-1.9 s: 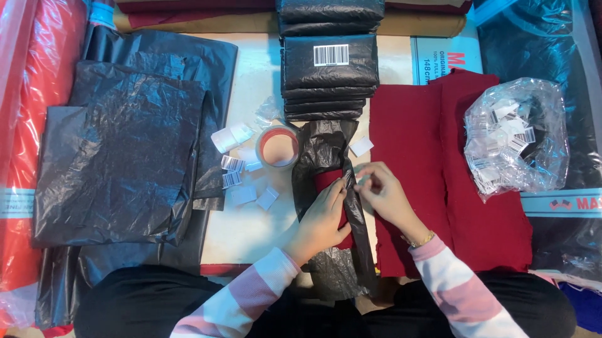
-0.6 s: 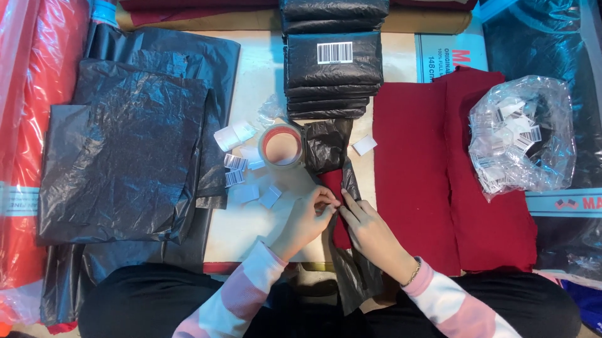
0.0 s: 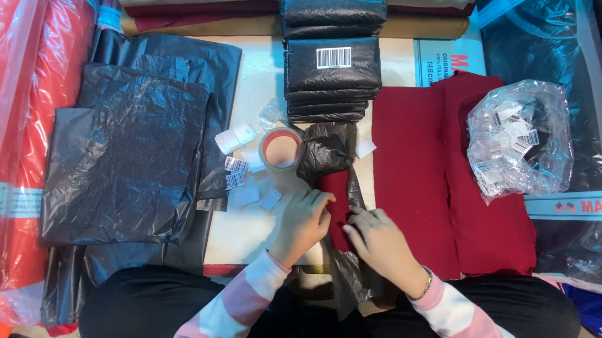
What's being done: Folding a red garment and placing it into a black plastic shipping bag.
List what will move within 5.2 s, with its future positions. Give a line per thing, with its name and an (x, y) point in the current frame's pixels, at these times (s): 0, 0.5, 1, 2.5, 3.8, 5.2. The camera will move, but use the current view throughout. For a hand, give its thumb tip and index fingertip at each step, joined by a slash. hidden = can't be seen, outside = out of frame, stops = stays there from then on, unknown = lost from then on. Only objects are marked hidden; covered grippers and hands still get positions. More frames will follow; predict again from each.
black plastic sheet: (346, 216) (343, 216) (345, 224) (392, 183) (351, 213) (337, 230)
left hand: (324, 209)/(331, 202) (338, 213)/(323, 212) (336, 214)/(330, 189) (363, 174)/(368, 186) (316, 201)/(301, 155) (318, 221)/(319, 222)
right hand: (346, 229)/(351, 222) (351, 222)/(365, 195) (377, 197)/(362, 191) (450, 181)/(469, 175) (416, 204)/(408, 168) (392, 213)/(384, 211)

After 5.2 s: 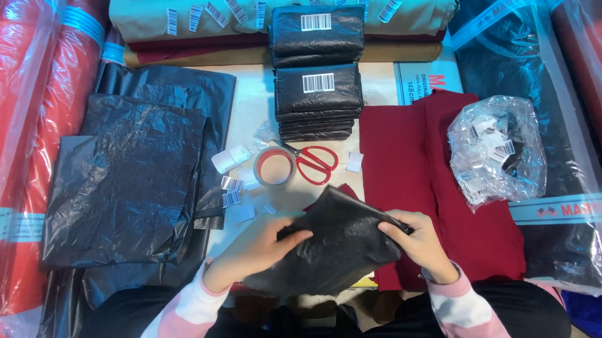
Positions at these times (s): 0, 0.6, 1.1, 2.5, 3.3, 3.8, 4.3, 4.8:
folded red garment: (340, 192) (340, 192) (340, 192) (340, 192) hidden hidden (443, 165) (365, 214)
black plastic sheet: (329, 242) (143, 124) (121, 144) (129, 147) stops
black plastic sheet: hidden hidden hidden (58, 153) (333, 218) (342, 224) (339, 232) (335, 242)
left hand: (309, 232)/(311, 234) (120, 141)/(118, 147) (159, 157)/(147, 147) (30, 177)/(21, 174) (346, 289)/(358, 264) (332, 257)/(357, 247) (324, 283)/(346, 261) (334, 242)/(337, 217)
right hand: (381, 224)/(373, 223) (376, 226)/(365, 215) (376, 221)/(365, 214) (375, 221)/(363, 222) (354, 206)/(358, 193) (367, 200)/(376, 183) (446, 172)/(446, 158) (354, 212)/(372, 195)

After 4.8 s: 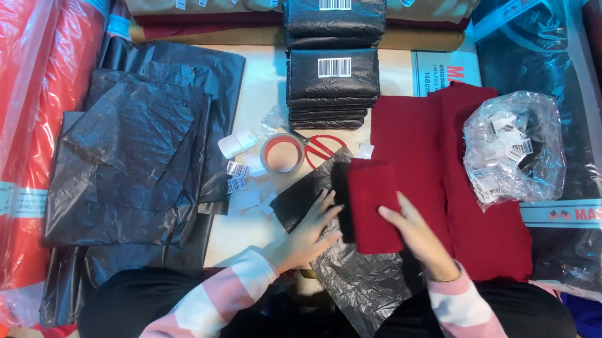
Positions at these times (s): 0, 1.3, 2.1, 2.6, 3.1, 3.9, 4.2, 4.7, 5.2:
folded red garment: (374, 207) (350, 207) (346, 205) (341, 211) (352, 214) (379, 191) (363, 183) (362, 181) (363, 186)
black plastic sheet: (346, 235) (362, 237) stops
left hand: (340, 233)/(343, 207) (318, 198)/(325, 193) (319, 190)/(319, 177) (309, 215)/(325, 186) (313, 193)/(317, 182) (363, 180)/(381, 159) (350, 184)/(372, 159) (334, 230)/(336, 213) (356, 187)/(362, 189)
right hand: (363, 203)/(381, 187) (360, 226)/(357, 220) (367, 226)/(363, 225) (352, 248)/(341, 236) (386, 239)/(360, 228) (377, 240)/(366, 227) (366, 237)/(356, 220) (377, 234)/(373, 226) (367, 244)/(363, 231)

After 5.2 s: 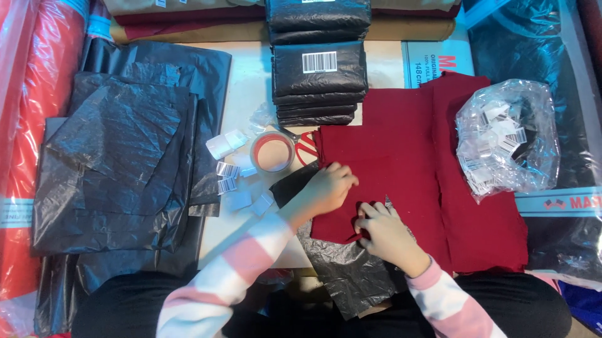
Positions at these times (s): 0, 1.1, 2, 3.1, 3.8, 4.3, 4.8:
left hand: (348, 185)/(354, 186) (311, 191)/(323, 186) (335, 218)/(341, 207) (335, 219)/(335, 201) (334, 222)/(331, 196) (343, 241)/(340, 196) (332, 237)/(333, 221)
right hand: (361, 241)/(358, 229) (376, 252)/(372, 253) (375, 204)/(377, 200) (382, 206)/(380, 198) (364, 232)/(359, 209) (370, 233)/(362, 226) (372, 227)/(363, 223)

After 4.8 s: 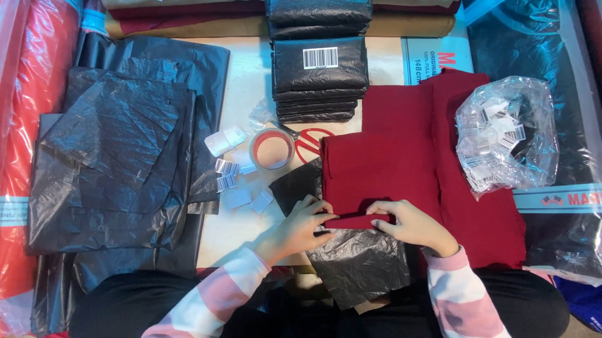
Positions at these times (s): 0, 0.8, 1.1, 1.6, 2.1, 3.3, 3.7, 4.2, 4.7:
folded red garment: (359, 180) (361, 179) (361, 178) (360, 176) (363, 171) (453, 97) (434, 120) (406, 149) (412, 148)
left hand: (332, 235)/(334, 219) (336, 213)/(326, 198) (336, 210)/(333, 197) (346, 200)/(345, 186) (341, 125)/(348, 110) (320, 236)/(333, 204) (346, 220)/(350, 206) (352, 201)/(367, 191) (257, 178)/(256, 173)
right hand: (374, 224)/(365, 221) (388, 199)/(386, 193) (385, 194)/(396, 189) (367, 224)/(367, 208) (371, 224)/(365, 203) (533, 55)/(542, 28) (485, 123)/(488, 106) (463, 146)/(462, 132) (474, 145)/(476, 130)

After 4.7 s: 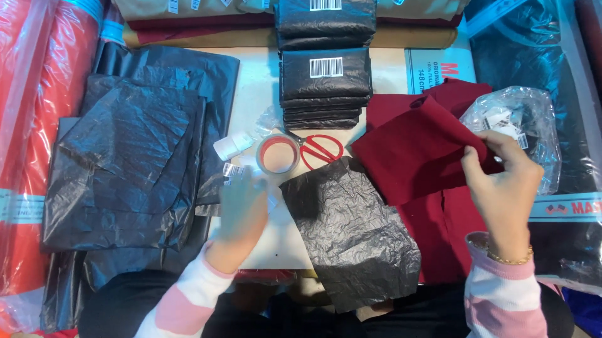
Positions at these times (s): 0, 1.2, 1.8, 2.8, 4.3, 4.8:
folded red garment: (414, 152) (374, 179) (380, 182) (385, 181) (374, 188) (355, 190)
left hand: (263, 181)/(262, 175) (326, 190)/(328, 173) (343, 203)/(354, 195) (350, 191)/(344, 188) (339, 169)/(361, 176) (350, 163)/(329, 148)
right hand: (474, 150)/(475, 135) (366, 234)/(362, 226) (371, 231)/(368, 221) (392, 216)/(395, 212) (372, 228)/(372, 216) (364, 238)/(360, 225)

